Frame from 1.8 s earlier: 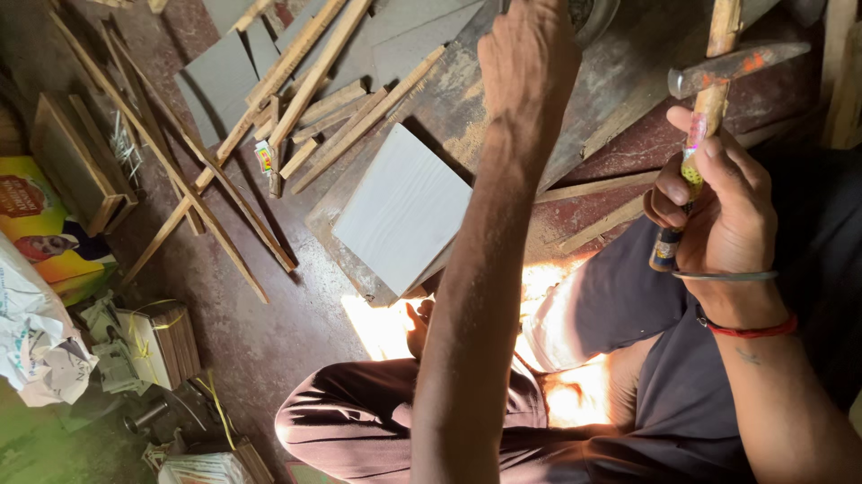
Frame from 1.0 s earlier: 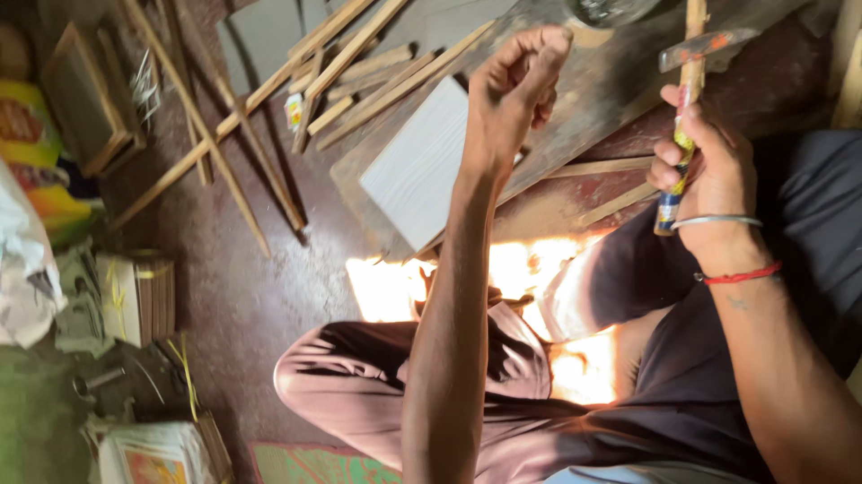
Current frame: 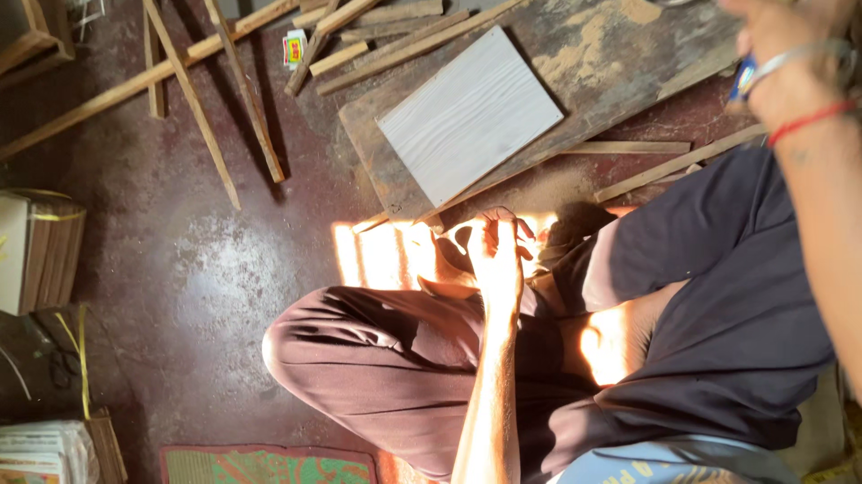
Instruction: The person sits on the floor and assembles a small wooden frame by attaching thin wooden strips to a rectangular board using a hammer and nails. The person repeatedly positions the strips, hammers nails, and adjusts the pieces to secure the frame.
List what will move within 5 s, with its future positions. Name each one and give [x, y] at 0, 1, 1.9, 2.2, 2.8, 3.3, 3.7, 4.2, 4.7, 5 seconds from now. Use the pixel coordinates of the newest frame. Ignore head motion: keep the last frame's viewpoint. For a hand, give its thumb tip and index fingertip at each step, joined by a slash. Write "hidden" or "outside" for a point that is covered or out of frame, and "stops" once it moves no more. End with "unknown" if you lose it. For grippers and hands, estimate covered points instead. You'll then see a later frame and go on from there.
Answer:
wooden-handled hammer: [754, 34] [562, 191] [587, 182] [587, 183] [600, 172] [549, 148] [540, 150] [548, 139] [544, 150] [541, 139]
left hand: [509, 213]/[517, 218] [544, 221]/[553, 220] [535, 239]/[529, 222] [547, 238]/[532, 223] [508, 159]/[503, 149] stops
right hand: [723, 14]/outside [553, 212]/[563, 191] [558, 223]/[569, 194] [554, 223]/[566, 196] [570, 201]/[580, 180] [556, 164]/[557, 143] [551, 163]/[555, 138] [561, 161]/[560, 138] [554, 162]/[552, 139] [553, 155]/[551, 134]

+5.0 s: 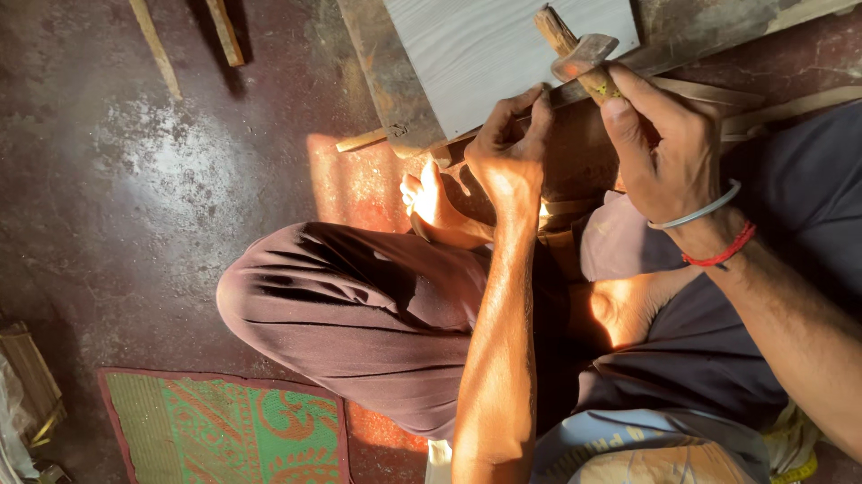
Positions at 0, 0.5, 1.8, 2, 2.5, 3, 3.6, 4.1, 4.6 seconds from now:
wooden-handled hammer: [598, 82] [576, 105] [575, 93] [588, 70] [571, 74] [567, 70] [628, 26] [631, 30] [633, 33]
left hand: [541, 103]/[535, 92] [543, 100]/[537, 91] [501, 149]/[502, 116] [490, 116]/[500, 91] [508, 119]/[504, 98] [510, 117]/[506, 98] [505, 120]/[503, 96] [506, 126]/[503, 92] [510, 130]/[507, 91]
right hand: [612, 107]/[609, 76] [599, 107]/[598, 83] [575, 112]/[576, 84] [590, 93]/[592, 79] [575, 86]/[570, 58] [568, 87]/[569, 65] [626, 59]/[631, 66] [658, 59]/[653, 70] [629, 79]/[624, 46]

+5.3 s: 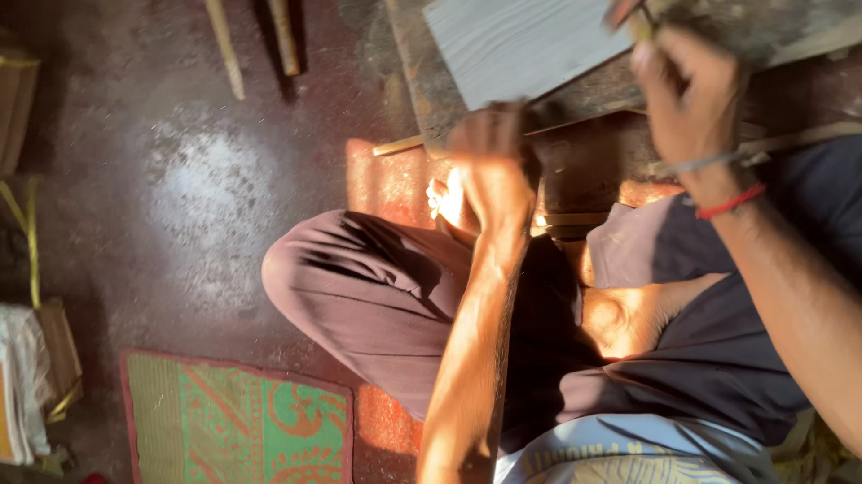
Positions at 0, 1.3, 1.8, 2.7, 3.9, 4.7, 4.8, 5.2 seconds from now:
wooden-handled hammer: [641, 27] [836, 81] [633, 29] [654, 3] [606, 11] [609, 9] [671, 20] [660, 5]
white wood-grain board with grey back and wooden strips: [531, 30] [587, 117] [564, 111] [565, 104] [562, 97] stops
left hand: [504, 136]/[517, 92] [519, 132]/[512, 104] [524, 56]/[512, 40] [529, 53]/[514, 36] [535, 44]/[515, 36] [527, 53]/[510, 40] stops
right hand: [643, 63]/[646, 66] [854, 46]/[796, 54] [644, 51]/[649, 33] [661, 20]/outside [611, 31]/[613, 17] [615, 34]/[607, 30] [631, 17]/[632, 27] [647, 16]/[642, 11]

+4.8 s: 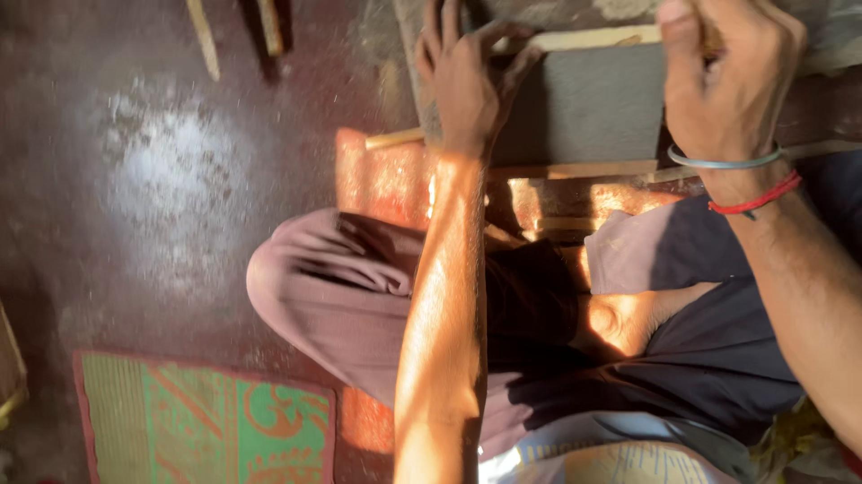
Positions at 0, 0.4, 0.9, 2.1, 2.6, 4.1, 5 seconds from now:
wooden-handled hammer: [703, 30] [696, 12] [756, 198] [769, 17] [779, 18] [713, 44] outside
white wood-grain board with grey back and wooden strips: [574, 104] [574, 101] [560, 34] [580, 10] outside stops
left hand: [541, 47]/[522, 30] [539, 51]/[521, 35] [479, 17]/[461, 15] [548, 101]/[563, 67] [548, 95]/[565, 58] [543, 98]/[555, 66] [522, 119]/[520, 88]
right hand: [660, 22]/[658, 34] [682, 24]/[674, 18] [759, 203]/[732, 183] [755, 70]/[791, 11] [751, 62]/[792, 5] [706, 77]/[723, 30] [765, 70]/outside

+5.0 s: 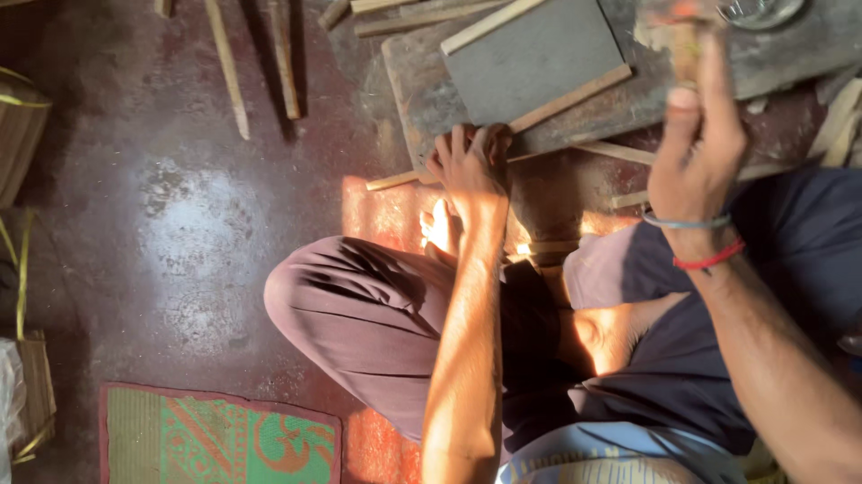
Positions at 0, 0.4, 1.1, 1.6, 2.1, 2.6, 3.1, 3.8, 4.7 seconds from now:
wooden-handled hammer: [686, 56] [568, 118] [601, 84] [547, 125] [530, 137] [517, 125] [543, 130] [570, 102] [690, 54]
left hand: [498, 156]/[495, 131] [499, 156]/[484, 122] [498, 168]/[479, 133] [499, 164]/[483, 128] [500, 178]/[473, 133] [460, 163]/[434, 131] [512, 142]/[491, 118] [501, 166]/[489, 128] [499, 162]/[500, 121]
right hand: [668, 109]/[692, 60] [587, 142]/[584, 99] [605, 134]/[613, 88] [562, 148]/[552, 107] [548, 172]/[544, 127] [534, 171]/[523, 136] [558, 164]/[553, 117] [581, 149]/[578, 105] [665, 89]/[694, 31]

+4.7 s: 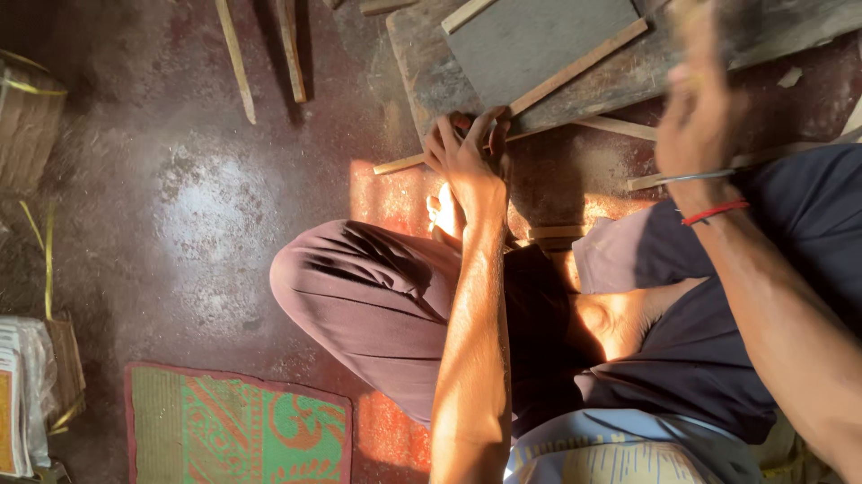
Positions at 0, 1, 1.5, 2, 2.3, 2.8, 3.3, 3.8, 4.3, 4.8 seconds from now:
wooden-handled hammer: [698, 34] [696, 79] [703, 83] stops
white wood-grain board with grey back and wooden strips: [543, 40] [500, 88] [569, 162] [578, 214] [596, 230] [647, 98] outside outside stops
left hand: [499, 151]/[499, 110] [505, 163]/[512, 148] [548, 245]/[551, 240] [570, 284]/[570, 269] [586, 311]/[590, 295] [508, 223]/[506, 189] [487, 111]/[490, 87] [463, 85]/[465, 66] outside outside
right hand: [670, 72]/[698, 9] [719, 118]/[754, 54] [706, 218]/[670, 202] [704, 280]/[671, 264] [724, 307]/[690, 291] [738, 198]/[729, 157] outside [598, 13]/outside outside outside

